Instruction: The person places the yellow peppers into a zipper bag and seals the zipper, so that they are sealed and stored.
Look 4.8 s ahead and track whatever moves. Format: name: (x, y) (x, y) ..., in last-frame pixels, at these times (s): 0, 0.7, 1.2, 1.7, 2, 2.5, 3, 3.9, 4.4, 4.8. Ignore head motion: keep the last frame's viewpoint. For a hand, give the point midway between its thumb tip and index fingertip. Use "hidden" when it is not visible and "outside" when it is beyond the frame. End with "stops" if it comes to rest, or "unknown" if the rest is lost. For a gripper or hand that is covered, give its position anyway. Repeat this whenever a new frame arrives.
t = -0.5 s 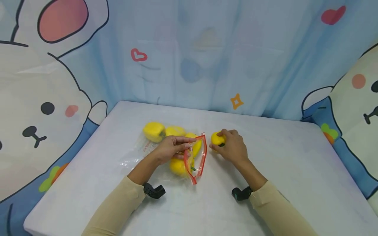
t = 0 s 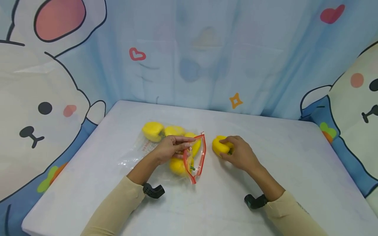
yellow bell pepper: (222, 146) (229, 163) (221, 162) (209, 162) (206, 164) (207, 169) (204, 169) (200, 166) (197, 164) (196, 163)
right hand: (230, 147) (238, 162) (231, 161) (220, 161) (217, 164) (218, 168) (216, 168) (210, 167) (206, 167) (206, 162)

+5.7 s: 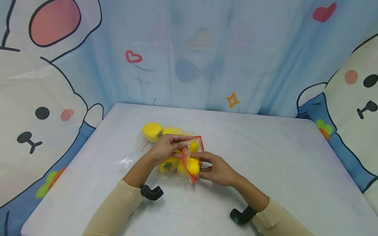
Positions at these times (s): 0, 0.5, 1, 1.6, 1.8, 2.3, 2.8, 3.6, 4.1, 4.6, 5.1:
yellow bell pepper: (188, 167) (186, 165) (186, 165) (180, 166) stops
left hand: (200, 140) (200, 140) (200, 139) (200, 140) (200, 140) (201, 140) (204, 141) (210, 123) (212, 132) (215, 134) (218, 130)
right hand: (203, 164) (202, 162) (204, 161) (199, 160) (199, 160) (206, 174) (214, 168) (219, 147) (214, 133) stops

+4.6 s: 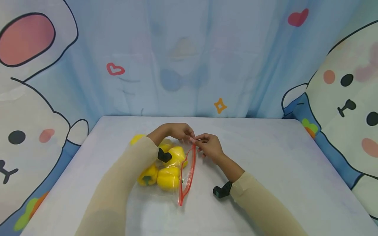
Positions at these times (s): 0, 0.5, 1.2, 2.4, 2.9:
clear bag with red zipper: (159, 168) (161, 168) (163, 166) (168, 157) (171, 157)
left hand: (204, 141) (207, 136) (207, 133) (200, 117) (203, 117)
right hand: (203, 139) (204, 139) (205, 137) (208, 163) (212, 166)

